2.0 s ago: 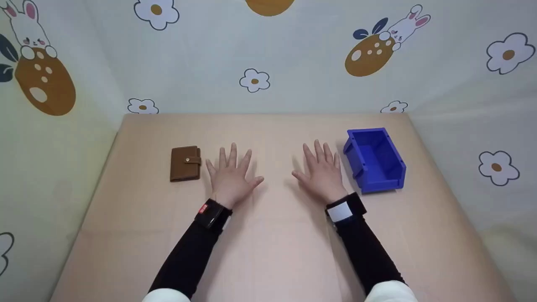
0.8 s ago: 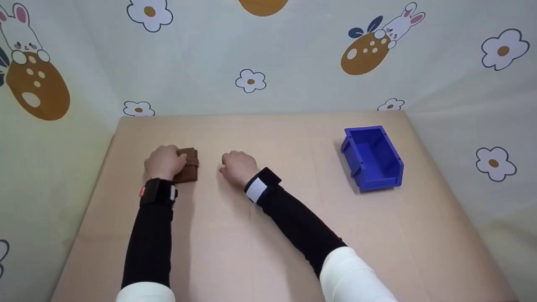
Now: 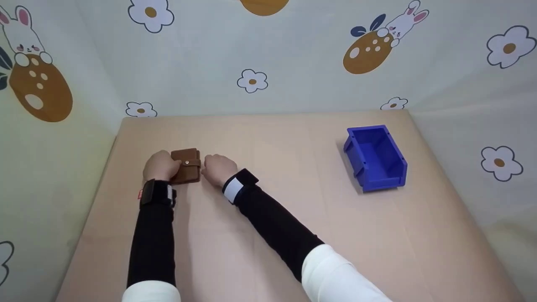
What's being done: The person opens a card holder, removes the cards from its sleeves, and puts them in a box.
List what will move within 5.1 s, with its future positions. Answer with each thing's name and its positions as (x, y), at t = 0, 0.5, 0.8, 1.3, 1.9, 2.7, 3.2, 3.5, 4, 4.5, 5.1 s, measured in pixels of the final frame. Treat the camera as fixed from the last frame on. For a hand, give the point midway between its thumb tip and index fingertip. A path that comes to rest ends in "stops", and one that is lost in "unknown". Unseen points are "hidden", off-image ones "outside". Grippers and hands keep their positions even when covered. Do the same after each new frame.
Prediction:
brown leather card holder: (185, 166) (186, 166) (186, 167) (202, 164) (249, 157) (273, 173) stops
left hand: (171, 165) (171, 166) (171, 168) (187, 164) (232, 157) (258, 173) (254, 176) stops
right hand: (203, 172) (199, 172) (199, 173) (215, 169) (261, 162) (284, 178) (282, 179) (282, 179) (280, 173) (271, 176) (274, 174)

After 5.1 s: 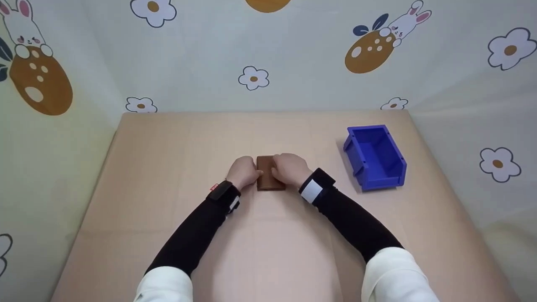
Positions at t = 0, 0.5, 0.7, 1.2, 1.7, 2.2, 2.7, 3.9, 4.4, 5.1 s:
left hand: (255, 176) (256, 176) (255, 176) (255, 176) (255, 177) (255, 176) (255, 176) (259, 170) (278, 183) (279, 185)
right hand: (274, 171) (273, 171) (274, 171) (274, 171) (285, 166) (298, 169) (297, 173) stops

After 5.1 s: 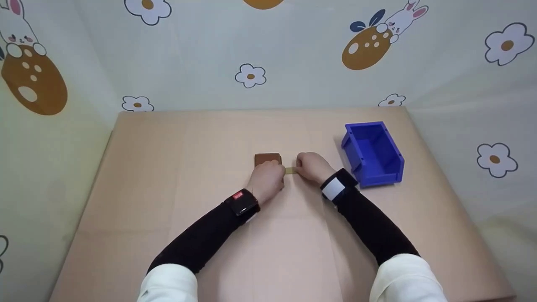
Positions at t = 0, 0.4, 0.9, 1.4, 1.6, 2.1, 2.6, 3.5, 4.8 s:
brown leather card holder: (268, 165) (268, 165) (267, 164) (268, 163) (268, 163) (270, 167) (267, 171) (257, 172) (256, 172)
left hand: (277, 182) (277, 181) (276, 182) (279, 180) (278, 180) (272, 178) (251, 177) (224, 187) (221, 188)
right hand: (294, 171) (294, 172) (295, 171) (294, 171) (294, 171) (295, 171) (295, 171) (295, 171) (276, 167)

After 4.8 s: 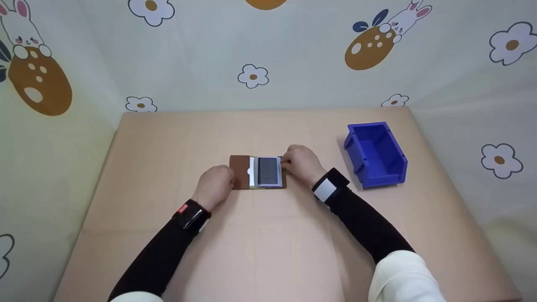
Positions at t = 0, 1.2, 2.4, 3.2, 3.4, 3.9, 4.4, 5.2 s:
black card: (268, 171) (268, 171) (268, 171) (268, 171) (267, 171) (267, 170) (266, 170) (257, 170)
left hand: (224, 188) (224, 187) (249, 174) (252, 178) (253, 178) (253, 178) (250, 177) (239, 177)

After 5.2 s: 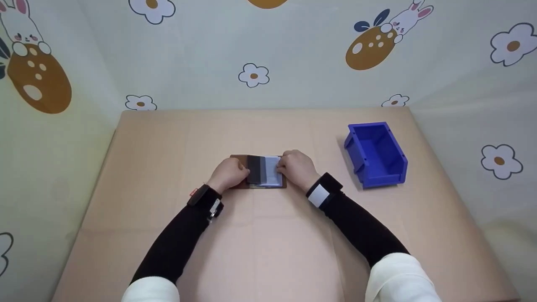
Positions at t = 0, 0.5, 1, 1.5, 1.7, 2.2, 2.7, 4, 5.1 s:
black card: (257, 169) (252, 168) (250, 163) (253, 155) (255, 155) (256, 155) (263, 156) (269, 156) (323, 137)
left hand: (240, 176) (234, 176) (233, 172) (237, 164) (238, 164) (240, 165) (246, 166) (251, 167) (234, 170)
right hand: (274, 172) (274, 172) (274, 172) (275, 172) (278, 170) (283, 157) (278, 160) (277, 163) (331, 143)

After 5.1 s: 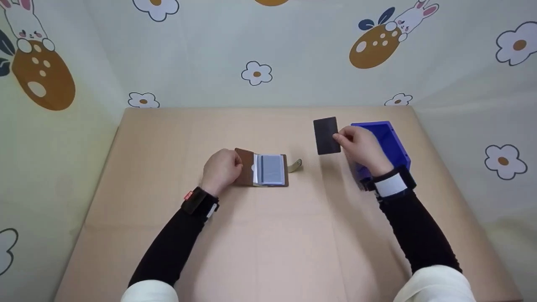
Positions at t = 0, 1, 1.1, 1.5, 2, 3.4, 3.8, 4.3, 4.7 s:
black card: (326, 136) (378, 135) (382, 136) (383, 144) (377, 158) stops
right hand: (334, 142) (387, 139) (389, 140) (390, 146) (390, 149) (319, 153) (295, 159) (285, 164) (280, 167)

